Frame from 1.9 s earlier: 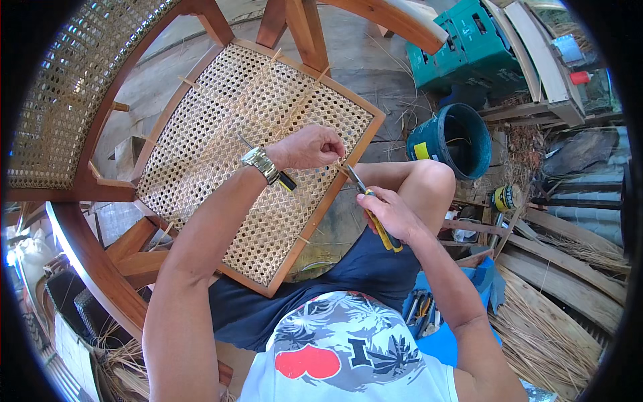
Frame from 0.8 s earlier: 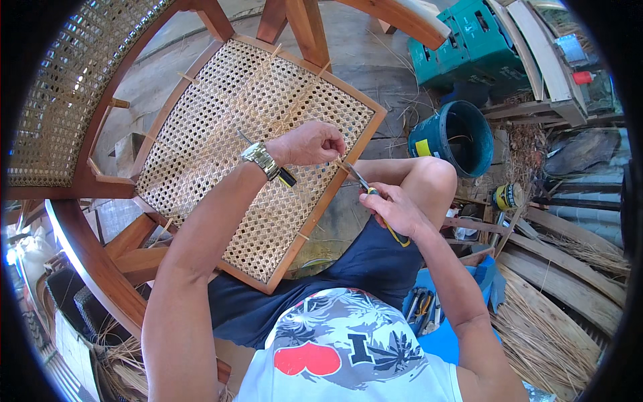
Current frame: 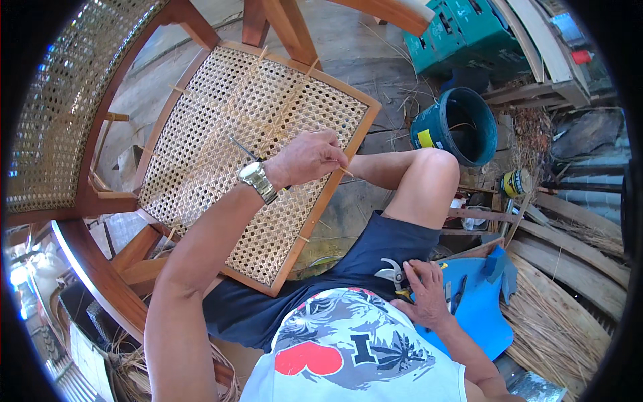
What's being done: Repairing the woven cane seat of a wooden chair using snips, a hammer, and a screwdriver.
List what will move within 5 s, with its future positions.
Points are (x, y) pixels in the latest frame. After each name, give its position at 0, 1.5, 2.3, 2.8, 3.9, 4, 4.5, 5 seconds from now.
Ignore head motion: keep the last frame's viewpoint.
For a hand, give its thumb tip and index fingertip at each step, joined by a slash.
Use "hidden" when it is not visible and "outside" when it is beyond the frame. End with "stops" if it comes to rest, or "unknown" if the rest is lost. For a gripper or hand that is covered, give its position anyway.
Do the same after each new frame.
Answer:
left hand: (337, 167)/(340, 166) (330, 162)/(333, 156) (328, 161)/(324, 158) (325, 163)/(327, 158) (331, 160)/(322, 157) (331, 158)/(323, 155) stops
right hand: (397, 298)/(406, 266) (338, 161)/(337, 154) (349, 152)/(346, 133) (348, 152)/(348, 133) (348, 148)/(357, 139) stops

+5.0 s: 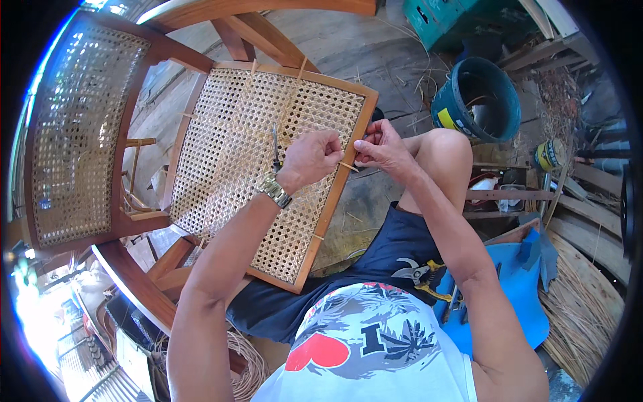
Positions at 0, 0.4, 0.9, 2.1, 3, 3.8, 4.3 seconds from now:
yellow-handled snips: (423, 275) (423, 275) (438, 269) (387, 224) (364, 203) stops
right hand: (356, 140)/(364, 133) (368, 173)/(371, 167) (420, 296)/(455, 259) (387, 232)/(380, 230) (359, 209)/(359, 206) (364, 207)/(362, 206) (367, 209)/(367, 211)

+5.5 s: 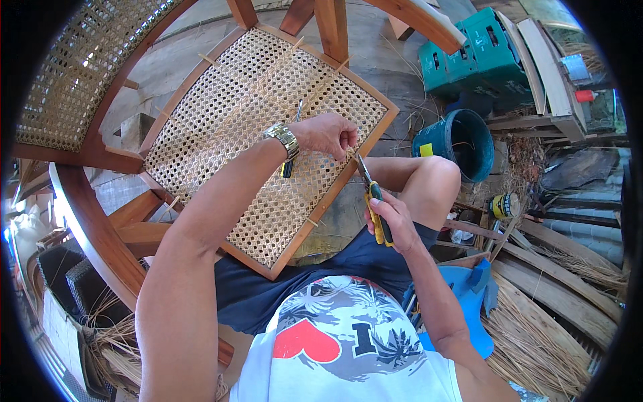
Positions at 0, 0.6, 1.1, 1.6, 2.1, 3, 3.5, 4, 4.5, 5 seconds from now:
yellow-handled snips: (374, 197) (406, 279) stops
right hand: (373, 200)/(366, 203) (401, 303)/(417, 265) (369, 184)/(377, 167) (350, 160)/(354, 158) (352, 163)/(356, 160) (386, 133)/(385, 132) (383, 136)/(380, 134) stops

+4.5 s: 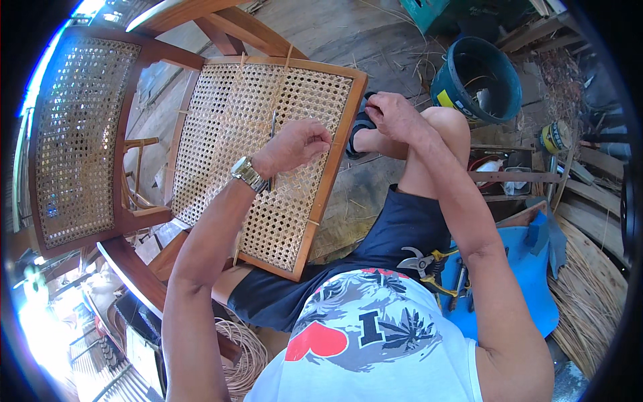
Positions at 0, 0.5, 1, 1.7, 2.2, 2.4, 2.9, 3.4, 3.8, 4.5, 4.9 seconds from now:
yellow-handled snips: (429, 265) (429, 265) (429, 265) (429, 265) (429, 265) (429, 265) (429, 265) (438, 259) (507, 275) (510, 290) (510, 290)
left hand: (328, 147)/(325, 144) (330, 144)/(327, 140) (327, 146)/(326, 143) (328, 147)/(320, 147) (312, 144)/(315, 143) (319, 138)/(321, 136) (317, 136)/(316, 131) (315, 137)/(313, 135) (314, 131)/(310, 129) (252, 128)/(252, 119) (252, 154)/(271, 146)
right hand: (369, 109)/(370, 107) (368, 110)/(367, 108) (367, 114)/(367, 112) (366, 115)/(367, 116) (423, 139)/(420, 130) (506, 219)/(504, 215) (482, 282)/(482, 283) (423, 278)/(443, 256) (499, 274)/(502, 275) (445, 290)/(447, 287) (478, 283)/(480, 279)

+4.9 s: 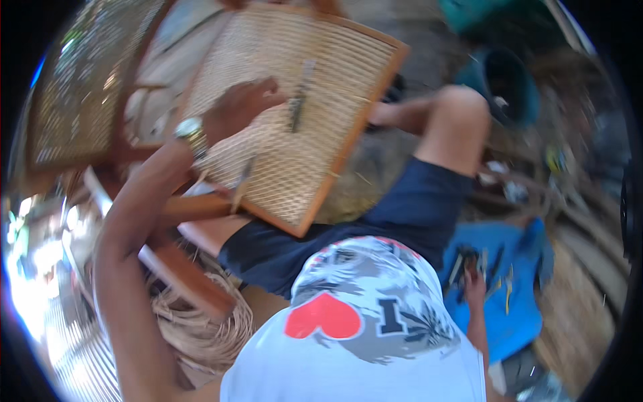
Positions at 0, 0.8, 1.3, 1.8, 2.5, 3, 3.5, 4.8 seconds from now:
small metal hammer: (455, 268) (455, 268) (458, 265) (495, 216) (447, 160) (377, 105) (369, 90) (463, 126)
black and yellow screwdriver: (298, 104) (261, 57) (290, 83) (322, 75) (345, 90) (352, 90) (345, 86) (337, 79)
left hand: (263, 102)/(283, 97) (248, 62)/(257, 49) (303, 98)/(302, 86) (333, 90)/(332, 76) (347, 104)/(356, 87) (355, 107)/(365, 91) (353, 102)/(353, 89) (369, 84)/(350, 101)
right hand: (466, 270)/(468, 267) (459, 273)/(464, 272) (456, 275)/(462, 274) (482, 229)/(476, 236) (458, 197)/(454, 187) (428, 151)/(429, 112) (425, 135)/(419, 96) (471, 171)/(459, 159)

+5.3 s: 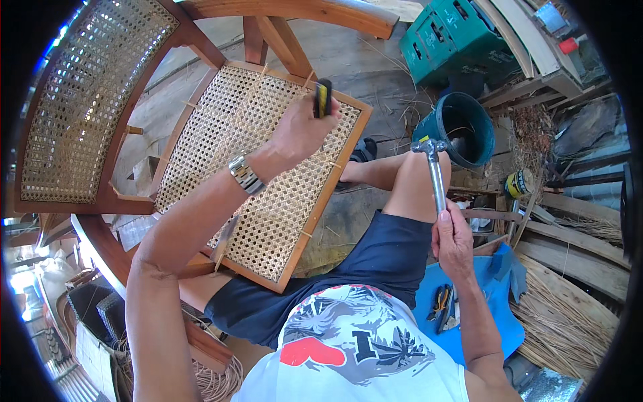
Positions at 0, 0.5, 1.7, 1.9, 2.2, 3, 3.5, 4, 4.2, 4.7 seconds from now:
small metal hammer: (436, 181) (435, 180) (388, 189) (409, 275) (409, 284) (404, 275) stops
black and yellow screwdriver: (323, 102) (327, 127) (328, 152) (331, 152) (347, 120) (272, 124) stops
left hand: (337, 110)/(329, 111) (338, 144)/(337, 132) (337, 169)/(352, 155) (334, 171)/(343, 160) (358, 138)/(352, 117) (321, 162)/(323, 155) (329, 170)/(334, 165) (328, 164)/(330, 161) (327, 165)/(329, 162) (329, 170)/(330, 165)
right hand: (444, 212)/(434, 199) (447, 212)/(438, 198) (419, 217)/(421, 202) (427, 291)/(430, 281) (414, 307)/(417, 293) (412, 270)/(411, 254) (338, 181)/(342, 168) (336, 166)/(342, 161) (332, 164)/(346, 160) (369, 178)/(372, 167)

